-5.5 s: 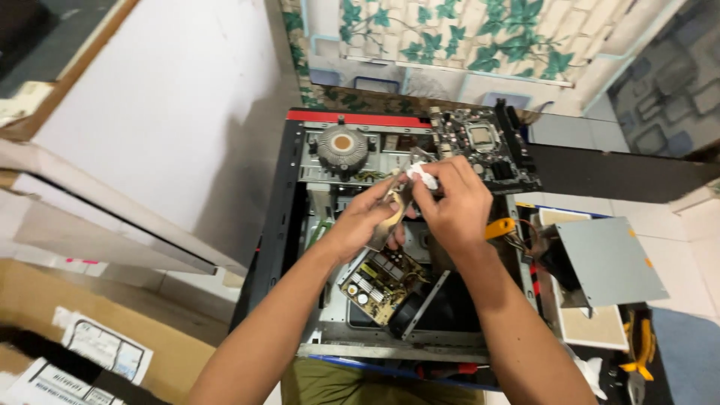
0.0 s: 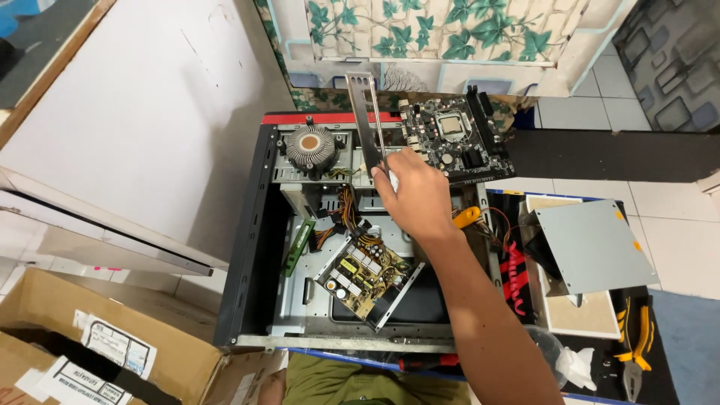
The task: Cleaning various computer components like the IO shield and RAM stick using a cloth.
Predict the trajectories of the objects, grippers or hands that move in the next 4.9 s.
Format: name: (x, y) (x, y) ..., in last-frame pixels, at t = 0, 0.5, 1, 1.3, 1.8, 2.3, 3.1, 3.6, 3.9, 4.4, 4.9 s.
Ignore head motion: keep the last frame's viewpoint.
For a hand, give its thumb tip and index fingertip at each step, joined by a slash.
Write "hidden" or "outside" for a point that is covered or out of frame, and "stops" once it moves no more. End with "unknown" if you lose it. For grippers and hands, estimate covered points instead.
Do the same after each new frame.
silver metal IO shield: (367, 124) (369, 122) (374, 122) (375, 121) (387, 135) (373, 152) (374, 158) (373, 162) (371, 162) (374, 151) (371, 153)
small white cleaning cloth: (393, 180) (393, 178) (396, 178) (397, 174) (397, 176) hidden hidden hidden hidden (382, 185) (375, 181)
right hand: (377, 169)/(391, 178) (379, 168)/(391, 177) (384, 170)/(393, 176) (383, 166)/(397, 180) (386, 174)/(389, 182) (376, 181)/(387, 197) (372, 180)/(388, 172) (374, 187)/(383, 183) (377, 193)/(382, 179) (379, 180)/(375, 180) (372, 182)/(372, 171)

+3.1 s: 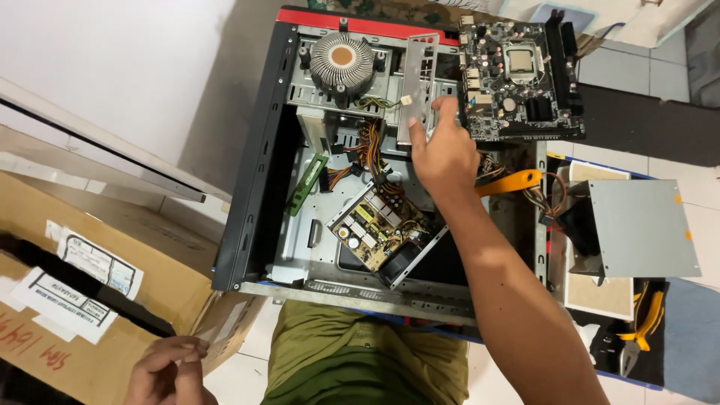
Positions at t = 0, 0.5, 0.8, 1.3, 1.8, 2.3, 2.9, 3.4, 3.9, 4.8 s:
small white cleaning cloth: hidden hidden hidden (425, 126) (418, 120) (411, 130) (413, 128) (421, 114) (416, 111) (431, 88)
green RAM stick: (306, 185) (306, 185) (306, 185) (306, 185) (306, 185) (314, 172) (323, 158) (322, 152) (334, 142) (379, 103)
left hand: (191, 348)/(194, 355) (229, 346)/(238, 350) (232, 344)/(242, 348) (237, 339)/(244, 341) (308, 228)/(313, 230) (345, 182)/(338, 183) (313, 179)/(307, 173) (314, 177)/(311, 180) (312, 171)/(311, 178) (376, 100)/(386, 95)
right hand: (415, 118)/(436, 111) (416, 128)/(428, 124) (418, 135)/(426, 119) (423, 120)/(417, 119) (414, 120)/(416, 106) (395, 135)/(412, 113) (395, 138)/(416, 111) (416, 111)/(427, 105) (409, 106)/(407, 96) (431, 92)/(435, 71)

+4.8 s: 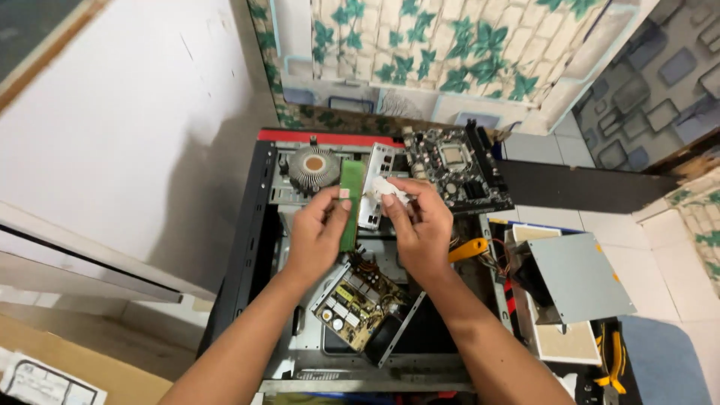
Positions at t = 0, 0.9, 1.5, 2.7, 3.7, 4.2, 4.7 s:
small white cleaning cloth: (389, 191) (361, 214) (360, 213) (398, 187) (357, 227) (348, 246) (354, 238)
green RAM stick: (350, 205) (353, 208) (354, 213) (340, 216) (348, 218) (337, 215) (325, 210)
left hand: (346, 202)/(354, 196) (341, 212)/(359, 209) (345, 210)/(363, 206) (330, 198)/(357, 195) (336, 199)/(365, 191) (323, 193)/(354, 185) (309, 187)/(343, 175)
right hand: (390, 194)/(390, 179) (358, 219)/(354, 211) (358, 215)/(355, 211) (396, 190)/(394, 185) (348, 225)/(346, 219) (336, 244)/(337, 244) (342, 243)/(344, 243)

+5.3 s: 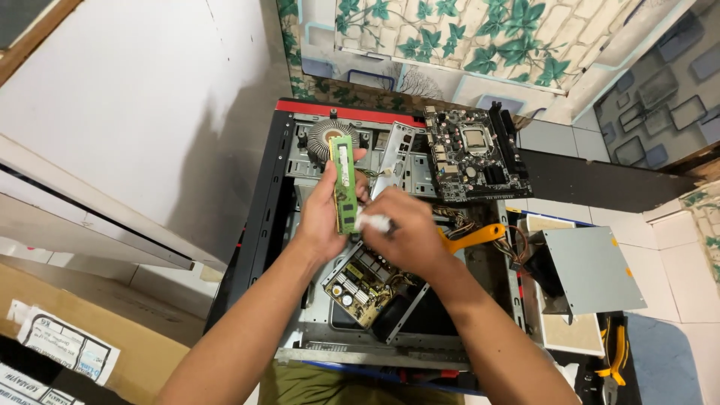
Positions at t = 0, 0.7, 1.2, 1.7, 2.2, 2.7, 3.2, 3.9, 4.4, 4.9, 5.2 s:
small white cleaning cloth: (374, 223) (377, 202) (387, 209) (380, 214) (386, 206) (405, 188) (406, 184) (440, 164) (404, 183) (393, 193) (399, 188)
green RAM stick: (345, 186) (355, 190) (370, 196) (366, 191) (370, 201) (376, 205) (377, 205) (382, 211) (375, 211) (375, 209) (362, 215)
left hand: (328, 162)/(363, 153) (343, 169)/(344, 168) (366, 186)/(388, 183) (359, 181)/(384, 189) (363, 183)/(385, 204) (368, 186)/(387, 210) (366, 188)/(395, 192) (370, 187)/(399, 210) (369, 187)/(397, 205) (367, 189)/(395, 203) (367, 184)/(381, 196)
right hand: (361, 222)/(366, 223) (373, 202)/(376, 200) (377, 200)/(378, 202) (368, 205)/(372, 208) (371, 201)/(376, 203) (396, 187)/(397, 185) (401, 182)/(403, 177) (437, 166)/(439, 158) (399, 179)/(400, 173) (389, 191)/(386, 186) (395, 189)/(392, 183)

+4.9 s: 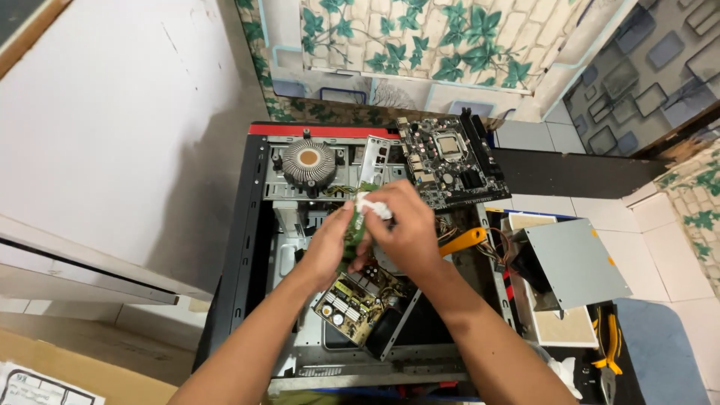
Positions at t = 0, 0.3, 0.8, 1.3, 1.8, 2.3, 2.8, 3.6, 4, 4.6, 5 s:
small white cleaning cloth: (372, 207) (377, 203) (402, 175) (404, 183) (401, 186) (380, 185) (354, 210) (379, 193) (350, 212) (358, 211) (363, 214)
green RAM stick: (357, 224) (344, 232) (348, 218) (355, 219) (358, 218) (350, 211) (345, 211) (353, 220) (344, 213) (347, 222) (348, 223)
left hand: (347, 205)/(376, 216) (346, 201)/(362, 211) (350, 203)/(355, 204) (361, 220)/(364, 198) (347, 203)/(365, 194) (342, 201)/(362, 185) (339, 200)/(357, 188) (347, 207)/(361, 198) (337, 199)/(354, 192) (343, 205)/(355, 197) (343, 207)/(362, 202)
right hand: (368, 206)/(364, 201) (372, 203)/(369, 198) (399, 183)/(400, 159) (411, 178)/(399, 174) (400, 178)/(391, 171) (388, 191)/(383, 164) (351, 214)/(349, 199) (373, 196)/(371, 185) (348, 214)/(344, 204) (352, 210)/(351, 203) (361, 213)/(358, 202)

